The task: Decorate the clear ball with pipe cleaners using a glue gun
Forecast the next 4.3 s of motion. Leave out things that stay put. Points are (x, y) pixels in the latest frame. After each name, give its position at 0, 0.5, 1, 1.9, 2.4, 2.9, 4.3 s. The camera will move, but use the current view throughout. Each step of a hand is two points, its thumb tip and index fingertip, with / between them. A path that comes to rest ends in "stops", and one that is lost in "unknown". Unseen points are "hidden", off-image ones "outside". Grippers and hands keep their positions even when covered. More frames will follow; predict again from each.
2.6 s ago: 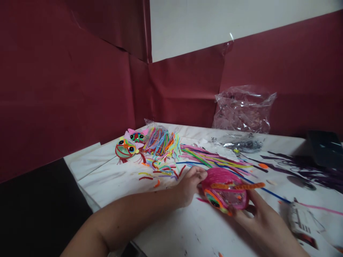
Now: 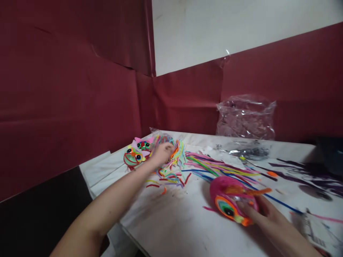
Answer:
pink pipe-cleaner ball with orange ears: (233, 199) (231, 203) (230, 203) (228, 201) hidden hidden (225, 188)
left hand: (174, 151)/(173, 151) (135, 136)/(133, 135) (134, 137)/(132, 137) (134, 139)/(133, 138) (137, 141)/(136, 140) (151, 152)/(152, 150) (224, 198)/(212, 176)
right hand: (237, 197)/(236, 192) (237, 203)/(235, 196) (235, 208)/(232, 197) (233, 204)/(232, 196) unknown

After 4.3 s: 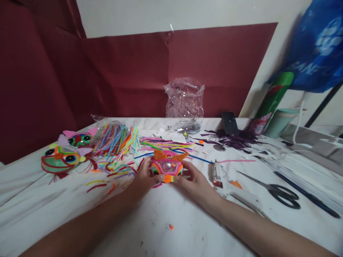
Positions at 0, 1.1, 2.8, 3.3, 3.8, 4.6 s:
pink pipe-cleaner ball with orange ears: (167, 166) (167, 166) hidden hidden (162, 166) (166, 174)
light pink pipe cleaner: (235, 161) (235, 161) hidden hidden (249, 143) (219, 214)
white hot glue gun: (221, 179) (221, 179) (227, 143) (209, 159) stops
left hand: (165, 176)/(158, 158) (168, 184)/(159, 156) unknown
right hand: (174, 176)/(175, 164) (179, 176)/(177, 162) (245, 151)/(239, 145) (228, 153)/(223, 155) (242, 139)/(245, 145) (228, 200)/(224, 202)

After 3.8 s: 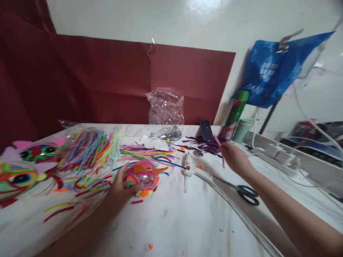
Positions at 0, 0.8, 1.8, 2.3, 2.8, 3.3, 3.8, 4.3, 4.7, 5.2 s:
pink pipe-cleaner ball with orange ears: (142, 178) (146, 187) (146, 187) (146, 187) (146, 187) (144, 184) (140, 185) stops
light pink pipe cleaner: (220, 151) (193, 230) outside outside outside (172, 195) (176, 187) (172, 192) (154, 190) (145, 182)
left hand: (139, 177)/(128, 163) (156, 244)/outside outside outside outside (149, 196)/(143, 165) (142, 197)/(137, 166) (141, 186)/(137, 168) (138, 183)/(135, 168) (137, 183)/(132, 168)
right hand: (215, 147)/(218, 152) (201, 212)/(200, 214) outside outside outside (162, 192)/(158, 196) (152, 187)/(153, 191) (148, 191)/(150, 194) (158, 189)/(162, 195) (153, 183)/(157, 190)

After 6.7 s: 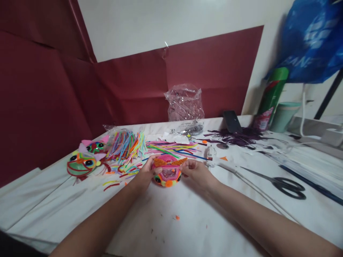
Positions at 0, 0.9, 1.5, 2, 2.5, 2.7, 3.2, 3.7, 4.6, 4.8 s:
pink pipe-cleaner ball with orange ears: (167, 171) (167, 171) (166, 171) (158, 161) stops
light pink pipe cleaner: (169, 166) (170, 167) (171, 166) (181, 168) (181, 174) (182, 174) (183, 174) (180, 174) (186, 174) (187, 173)
left hand: (161, 168)/(160, 154) (162, 170)/(162, 155) (165, 174)/(162, 156) (159, 164)/(151, 150) (170, 178)/(173, 183) (167, 178)/(171, 184) (160, 174)/(161, 180) (166, 176)/(166, 179) (157, 174)/(161, 177) (161, 173)/(161, 177)
right hand: (177, 167)/(184, 171) (177, 170)/(185, 173) (177, 168)/(184, 172) (180, 172)/(187, 171) (172, 179)/(175, 182) (171, 180)/(173, 182) (173, 184)/(163, 180) (177, 186)/(164, 179) (170, 193)/(162, 175) (172, 190)/(165, 171)

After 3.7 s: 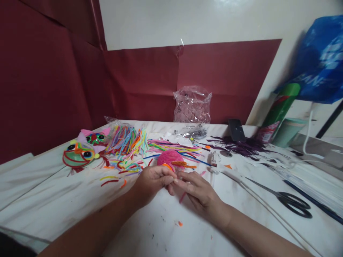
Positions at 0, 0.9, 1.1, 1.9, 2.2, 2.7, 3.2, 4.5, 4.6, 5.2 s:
light pink pipe cleaner: (191, 178) (196, 178) (198, 177) (196, 177) (195, 178) (196, 177) (196, 176) (197, 178) (187, 179) (177, 180)
left hand: (176, 178)/(174, 181) (164, 174)/(168, 178) (167, 174)/(167, 178) (173, 178)/(170, 180) (167, 178)/(166, 183) (174, 176)/(171, 177) (174, 172)/(170, 180) (171, 173)/(165, 176) (169, 167)/(161, 175) (166, 166)/(163, 171)
right hand: (185, 190)/(175, 181) (179, 197)/(170, 176) (182, 194)/(174, 173) (180, 190)/(171, 173) (178, 194)/(170, 175) (185, 188)/(174, 176) (183, 191)/(171, 173) (181, 191)/(170, 173) (186, 186)/(174, 172) (186, 186)/(176, 179)

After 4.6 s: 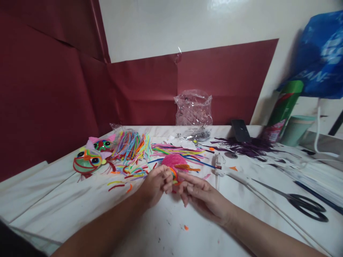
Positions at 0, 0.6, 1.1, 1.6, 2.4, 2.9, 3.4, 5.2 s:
pink pipe-cleaner ball with orange ears: (175, 168) (175, 168) (175, 168) (176, 167) (173, 163) (171, 163) (174, 165) (175, 165)
light pink pipe cleaner: (190, 182) (181, 183) (177, 182) (195, 189) stops
white hot glue gun: (222, 166) (222, 166) (222, 166) (221, 166) (227, 167) (233, 165) (203, 183) (204, 187)
left hand: (172, 171)/(165, 178) (169, 169)/(167, 175) (170, 174)/(166, 183) (177, 174)/(171, 153) (175, 172)/(168, 152) (172, 170)/(163, 152) (177, 177)/(167, 155) (179, 176)/(167, 155)
right hand: (189, 189)/(177, 176) (189, 189)/(179, 182) (184, 183)/(174, 181) (233, 177)/(231, 176) (233, 173)/(230, 170) (228, 168)/(220, 170) (202, 190)/(206, 196) (204, 191)/(210, 199)

